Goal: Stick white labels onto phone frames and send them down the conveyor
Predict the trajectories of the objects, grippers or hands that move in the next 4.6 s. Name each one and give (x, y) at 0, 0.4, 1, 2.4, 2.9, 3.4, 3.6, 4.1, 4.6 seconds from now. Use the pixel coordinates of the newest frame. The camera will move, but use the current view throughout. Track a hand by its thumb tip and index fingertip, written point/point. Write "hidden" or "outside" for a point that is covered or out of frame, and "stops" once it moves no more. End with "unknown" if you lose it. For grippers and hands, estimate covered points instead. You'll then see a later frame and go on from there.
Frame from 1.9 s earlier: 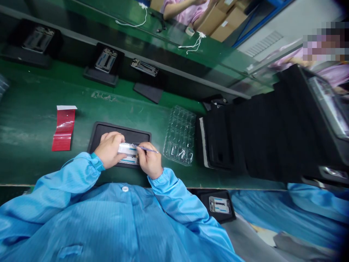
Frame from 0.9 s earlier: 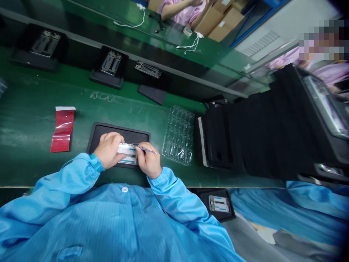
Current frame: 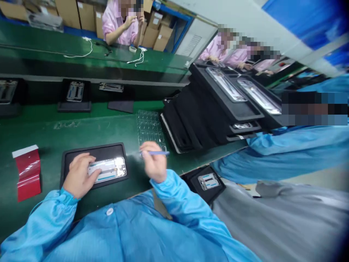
blue tweezers: (155, 153) (141, 150) (124, 154) (125, 178) (124, 178) (115, 156) (104, 160) (100, 163) (100, 173)
red label sheet with white end: (28, 173) (28, 173) (39, 176) (80, 211) (80, 211) (45, 199) stops
left hand: (101, 168)/(99, 160) (14, 171)/outside (37, 155)/(28, 146) (96, 183)/(93, 179) (95, 183)/(93, 181) (49, 173)/(43, 166) stops
right hand: (147, 151)/(143, 152) (133, 152)/(128, 151) (114, 156)/(111, 159) (105, 184)/(103, 181) (103, 184)/(101, 184) (102, 163)/(105, 164) (93, 169)/(95, 170) (88, 171)/(92, 172) (90, 176)/(90, 176)

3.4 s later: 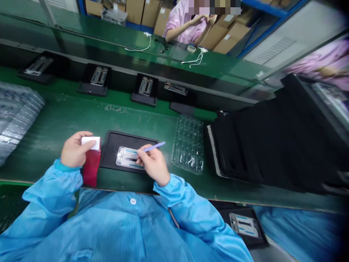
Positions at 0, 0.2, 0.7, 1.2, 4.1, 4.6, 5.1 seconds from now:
blue tweezers: (152, 148) (139, 148) (134, 149) (132, 158) hidden hidden (207, 92)
black tray with phone frame: (146, 89) (146, 89) (146, 89) (146, 89) (146, 89) (152, 68) hidden
black tray with phone frame: (176, 89) (176, 89) (176, 89) (176, 89) hidden (216, 93) hidden
right hand: (139, 150)/(140, 152) (128, 152)/(128, 154) (123, 152)/(124, 154) (124, 158)/(123, 157) unknown

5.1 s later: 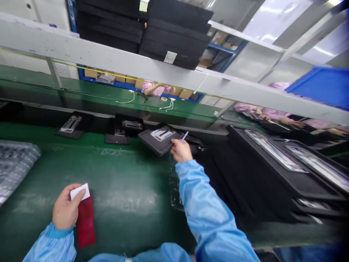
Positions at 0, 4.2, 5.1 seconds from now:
blue tweezers: (184, 138) hidden (154, 218)
red label sheet with white end: (85, 215) (101, 241) (117, 248)
black tray with phone frame: (161, 138) (128, 191) (128, 191)
left hand: (85, 188)/(80, 185) (108, 206)/(104, 195) (128, 219)/(125, 216)

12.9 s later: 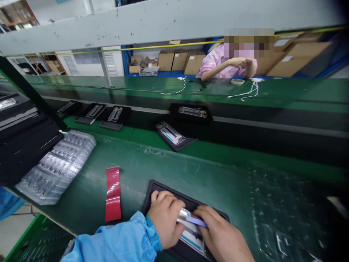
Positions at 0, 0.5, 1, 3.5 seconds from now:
blue tweezers: (194, 221) (194, 231) (267, 245) (242, 134)
red label sheet with white end: (113, 194) (113, 194) (113, 194) (117, 180)
black tray with phone frame: (185, 224) (185, 224) (185, 224) (285, 143)
left hand: (184, 226)/(186, 208) (183, 227)/(186, 208) (184, 227)/(185, 210) (118, 175)/(118, 166)
right hand: (204, 219)/(193, 213) (204, 232)/(193, 217) (236, 231)/(222, 221) (251, 138)/(244, 137)

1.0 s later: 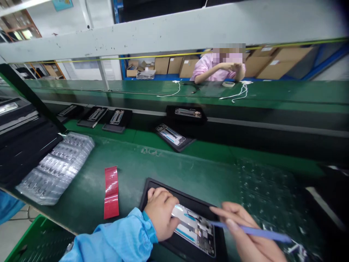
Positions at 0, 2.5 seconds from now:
blue tweezers: (251, 231) (232, 133)
red label sheet with white end: (111, 192) (116, 179)
black tray with phone frame: (185, 224) (268, 140)
left hand: (179, 220)/(180, 205) (117, 174)/(116, 165)
right hand: (225, 220)/(213, 213) (239, 136)/(234, 136)

